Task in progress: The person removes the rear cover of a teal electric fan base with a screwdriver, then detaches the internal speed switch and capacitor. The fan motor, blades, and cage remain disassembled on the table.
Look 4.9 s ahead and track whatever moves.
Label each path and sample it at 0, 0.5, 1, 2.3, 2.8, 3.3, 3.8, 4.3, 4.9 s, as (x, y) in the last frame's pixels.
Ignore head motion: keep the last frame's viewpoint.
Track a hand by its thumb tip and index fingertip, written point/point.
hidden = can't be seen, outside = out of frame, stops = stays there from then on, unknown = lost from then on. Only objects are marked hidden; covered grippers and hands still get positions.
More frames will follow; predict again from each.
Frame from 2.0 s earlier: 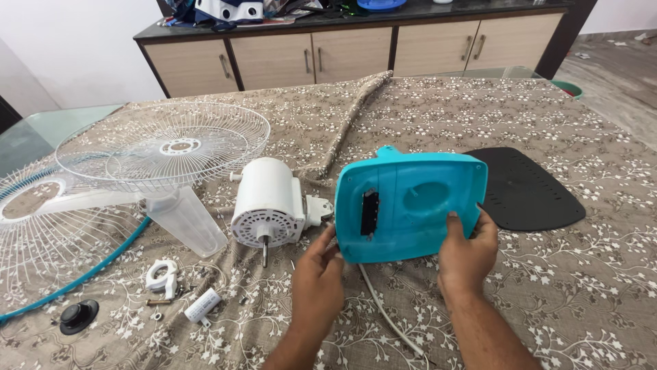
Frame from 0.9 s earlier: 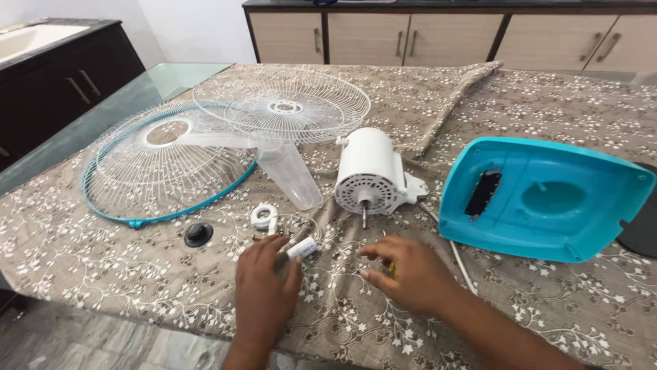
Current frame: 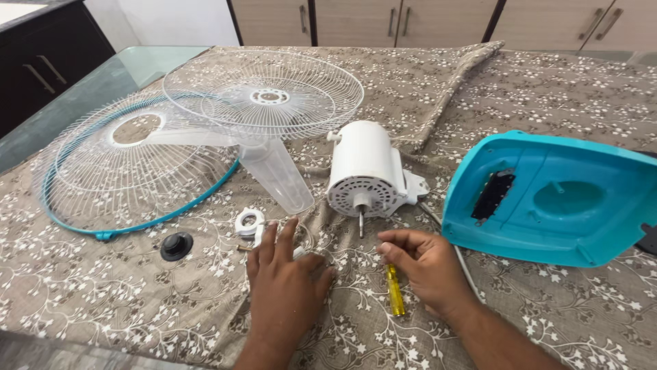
small metal screw: hidden hidden (495, 211) (522, 168) (522, 167) (527, 171) stops
small metal screw: hidden hidden hidden hidden hidden hidden (465, 253) (472, 247) (484, 237)
left hand: (330, 277)/(322, 259) (326, 264)/(321, 256) (406, 244)/(400, 235) (433, 228)/(431, 220) (434, 228)/(430, 220) (435, 231)/(430, 220) (470, 261)/(465, 251) (485, 261)/(502, 217) (472, 243)/(455, 199)
right hand: (385, 250)/(378, 237) (379, 251)/(378, 247) (487, 215)/(482, 205) (509, 173)/(510, 171) (508, 174)/(527, 173) (516, 199)/(526, 199) (470, 257)/(469, 255) (475, 252)/(471, 247) (486, 242)/(489, 242)

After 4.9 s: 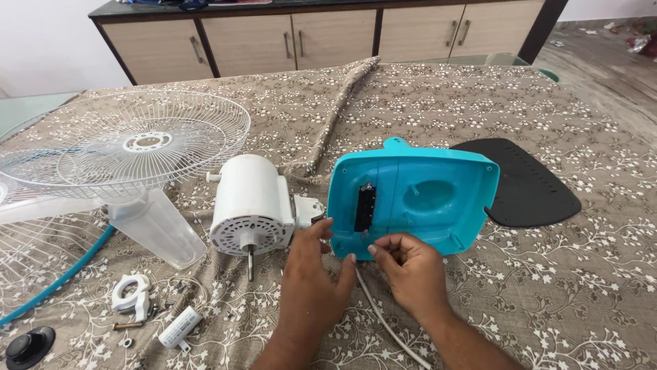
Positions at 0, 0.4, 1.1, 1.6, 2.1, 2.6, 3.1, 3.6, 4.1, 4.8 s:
left hand: (350, 261)/(327, 221) (353, 263)/(317, 212) (355, 271)/(324, 217) (354, 271)/(325, 215) (354, 271)/(326, 215) (355, 271)/(325, 215) (353, 270)/(322, 216) (338, 304)/(319, 257) (302, 331)/(299, 299) (318, 258)/(328, 252)
right hand: (373, 251)/(376, 250) (379, 244)/(377, 237) (370, 248)/(372, 242) (369, 247)/(369, 241) (369, 243)/(374, 241) (366, 244)/(369, 242) (364, 246)/(369, 240) (359, 246)/(374, 244) (359, 244)/(369, 245) (331, 285)/(331, 268)

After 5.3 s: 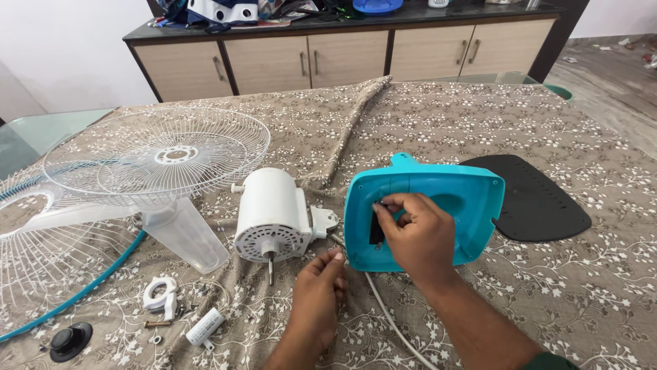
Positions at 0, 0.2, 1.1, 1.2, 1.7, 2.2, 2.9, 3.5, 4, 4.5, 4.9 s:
white cylindrical capacitor: (204, 326) (204, 326) (204, 326) (204, 326) hidden hidden (187, 318) (215, 316) stops
white motor cable: (387, 313) (387, 313) (387, 313) (387, 313) (387, 313) (387, 313) (387, 313) (381, 313) (350, 316) (336, 263) (338, 265)
left hand: (339, 256)/(342, 255) (340, 257)/(346, 256) (318, 270)/(320, 259) (301, 286)/(303, 268) (224, 347)/(236, 315) (211, 335)/(208, 305) (192, 324)/(176, 311) (225, 317)/(202, 298) (302, 352)/(300, 309) (329, 249)/(338, 262) (319, 242)/(337, 233)
right hand: (376, 207)/(385, 202) (380, 206)/(385, 205) (332, 274)/(336, 271) (311, 287)/(316, 284) (254, 341)/(258, 333) (249, 353)/(252, 331) (251, 343)/(259, 326) (377, 348)/(397, 320) (356, 342)/(362, 337) (404, 267)/(420, 272) (445, 236)/(460, 245)

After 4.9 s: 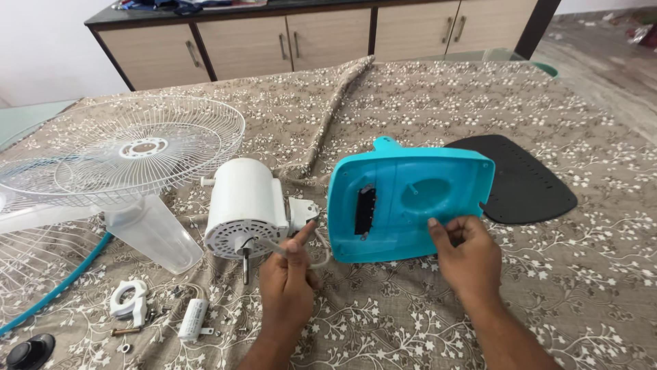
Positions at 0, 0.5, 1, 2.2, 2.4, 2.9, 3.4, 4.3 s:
teal fan base: (409, 203) (424, 200) (449, 183) (520, 188) (520, 188) (519, 187) (507, 189) (499, 187)
white motor cable: (316, 263) (330, 253) (313, 268) (347, 227) (350, 227) (365, 242) (356, 252) (367, 256)
white fan motor: (246, 209) (246, 209) (246, 209) (246, 209) (232, 213) (234, 215) (241, 215) (250, 214)
left hand: (293, 240)/(315, 228) (338, 256)/(344, 286) (320, 265)/(336, 256) (328, 240)/(325, 270) (328, 236)/(319, 271) (344, 245)/(327, 282) (360, 252)/(348, 276) (355, 255)/(329, 280)
right hand: (429, 226)/(445, 235) (398, 256)/(445, 220) (424, 250)/(461, 209) (550, 233)/(560, 199) (548, 234)/(558, 200) (548, 234)/(562, 199) (531, 236)/(546, 207) (531, 234)/(543, 204)

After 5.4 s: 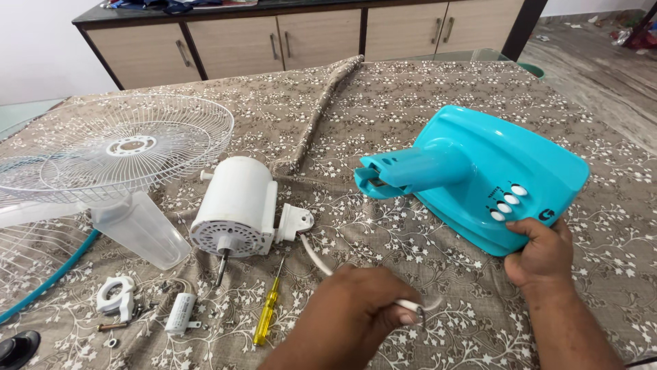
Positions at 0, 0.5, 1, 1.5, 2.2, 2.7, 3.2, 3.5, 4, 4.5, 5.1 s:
teal fan base: (488, 175) (474, 181) (517, 175) (502, 177) (497, 179) (480, 181) (478, 181) (475, 178) (477, 179) (474, 181) (471, 181)
white motor cable: (326, 269) (335, 291) (304, 264) (351, 228) (352, 229) (325, 246) (327, 253) (332, 248) (333, 248) (321, 246) (321, 256)
left hand: (421, 314)/(418, 304) (436, 309)/(435, 306) (365, 242)/(361, 232) (346, 237)/(342, 216) (339, 244)/(342, 234) (334, 246)/(314, 235) (339, 245)/(314, 230) (340, 239)/(327, 233) (342, 249)/(319, 225) (336, 240)/(302, 218) (343, 242)/(310, 222)
right hand: (514, 220)/(527, 192) (504, 226)/(520, 196) (538, 220)/(558, 192) (525, 223)/(547, 193) (518, 226)/(537, 199) (505, 231)/(523, 202) (500, 232)/(516, 202) (493, 231)/(509, 199) (498, 230)/(519, 199) (496, 235)/(513, 206) (495, 235)/(511, 205)

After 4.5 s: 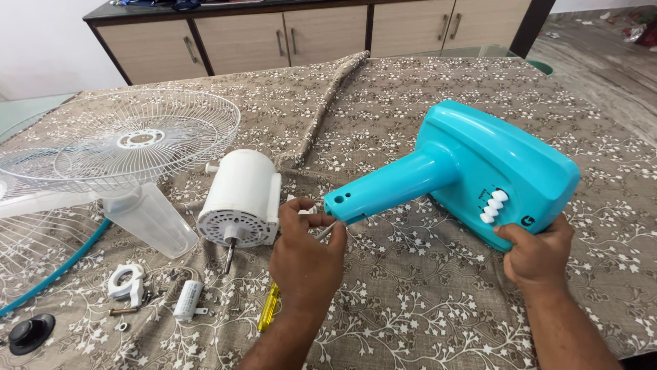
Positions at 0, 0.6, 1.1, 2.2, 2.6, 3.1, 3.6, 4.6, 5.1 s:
teal fan base: (477, 172) (474, 172) (459, 167) (475, 158) stops
white motor cable: (325, 233) (326, 243) (364, 255) (345, 256) (261, 269) (264, 271) (263, 275) (261, 271) (254, 266)
left hand: (340, 227)/(307, 206) (347, 230)/(314, 210) (384, 250)/(359, 223) (334, 262)/(334, 253) (342, 266)/(339, 267) (344, 264)/(345, 277) (343, 264)/(343, 270) (340, 271)/(339, 264) (326, 251)/(325, 245)
right hand: (498, 225)/(516, 196) (497, 226)/(514, 196) (484, 221)/(506, 201) (360, 258)/(355, 253) (354, 266)/(351, 255) (355, 262)/(351, 260) (357, 267)/(351, 254) (356, 261)/(357, 262) (411, 163)/(408, 170)

